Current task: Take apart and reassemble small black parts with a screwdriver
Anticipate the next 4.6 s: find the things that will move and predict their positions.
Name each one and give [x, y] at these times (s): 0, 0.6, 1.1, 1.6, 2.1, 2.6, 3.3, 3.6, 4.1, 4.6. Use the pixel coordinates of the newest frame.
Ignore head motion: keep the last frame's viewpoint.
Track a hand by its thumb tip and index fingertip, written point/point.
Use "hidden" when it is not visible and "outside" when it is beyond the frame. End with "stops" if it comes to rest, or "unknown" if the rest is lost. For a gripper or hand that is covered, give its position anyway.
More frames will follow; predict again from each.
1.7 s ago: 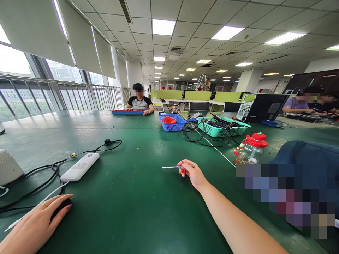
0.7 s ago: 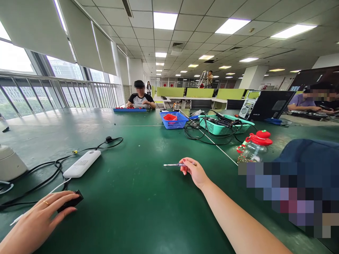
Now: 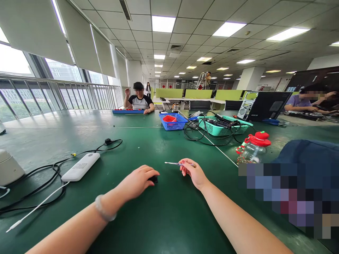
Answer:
small screwdriver with clear purple handle: [181, 164] [184, 164] [169, 185] [167, 189] [167, 185] [168, 180] [172, 172] [175, 167] [173, 170] [173, 175]
small black part: [153, 179] [154, 172] [156, 172] [157, 173] [156, 172] [155, 171] [157, 171] stops
left hand: [153, 182]/[159, 176] [156, 177]/[157, 165] [158, 176]/[157, 168] [159, 175]/[160, 169] [158, 175]/[160, 168] [158, 175]/[159, 167] [159, 175]/[160, 165] stops
right hand: [182, 161]/[180, 165] [187, 152]/[186, 164] [163, 190]/[166, 190] [160, 192]/[165, 193] [163, 184]/[166, 189] [164, 181]/[165, 185] [170, 173]/[167, 172] [172, 166]/[170, 169] [172, 167]/[170, 172] [172, 173]/[170, 179]

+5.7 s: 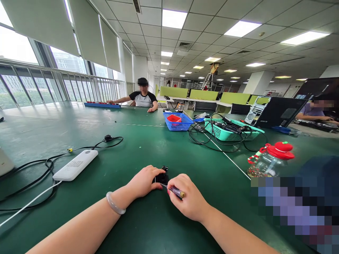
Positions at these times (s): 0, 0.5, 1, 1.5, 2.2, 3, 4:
small screwdriver with clear purple handle: [174, 190] [180, 181] [179, 181] [179, 178] [179, 172] [178, 174] [185, 172]
left hand: [164, 187]/[165, 173] [163, 186]/[165, 173] [162, 182]/[165, 171] [159, 172]/[163, 166] [155, 172]/[156, 172] [164, 183]/[164, 176] [163, 182]/[166, 178]
right hand: [172, 190]/[170, 193] [177, 180]/[176, 184] [176, 181]/[175, 184] [178, 179]/[175, 178] [178, 175]/[174, 172] [176, 176]/[173, 173] [190, 162]/[186, 171]

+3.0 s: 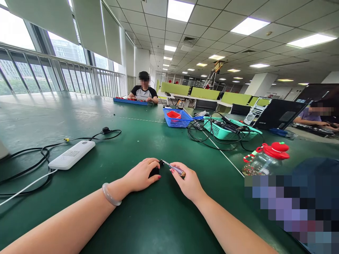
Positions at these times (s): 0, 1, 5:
small screwdriver with clear purple handle: [174, 168] [181, 166] [186, 165]
small black part: [156, 169] [156, 173] [50, 198]
left hand: [159, 176]/[160, 170] [159, 175]/[162, 172] [38, 199]/[51, 183]
right hand: [172, 169]/[170, 167] [187, 157]/[182, 165] [193, 156]/[187, 161]

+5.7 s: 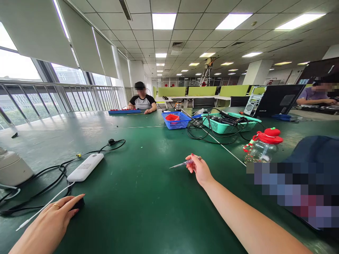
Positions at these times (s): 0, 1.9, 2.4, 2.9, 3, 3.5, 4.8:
small screwdriver with clear purple handle: [186, 162] [184, 164] [184, 164] [185, 164] [184, 164] [184, 161] [174, 179]
small black part: [77, 204] [78, 204] [77, 204] [93, 203] [97, 203] [170, 167] [166, 168]
right hand: [191, 153]/[187, 160] [190, 154]/[185, 161] [190, 154]/[186, 161] [190, 154]/[186, 161] [189, 155]/[185, 161] [186, 157]/[183, 160] [171, 180]/[171, 182]

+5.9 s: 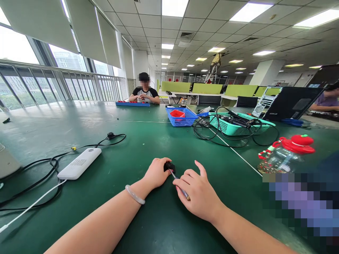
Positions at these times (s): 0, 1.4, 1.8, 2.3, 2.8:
small screwdriver with clear purple handle: [180, 186] [182, 177] [186, 177] [192, 175] [188, 181]
right hand: [179, 185]/[175, 186] [181, 179]/[176, 178] [184, 174]/[180, 175] [187, 170]/[184, 175] [184, 178]/[182, 183]

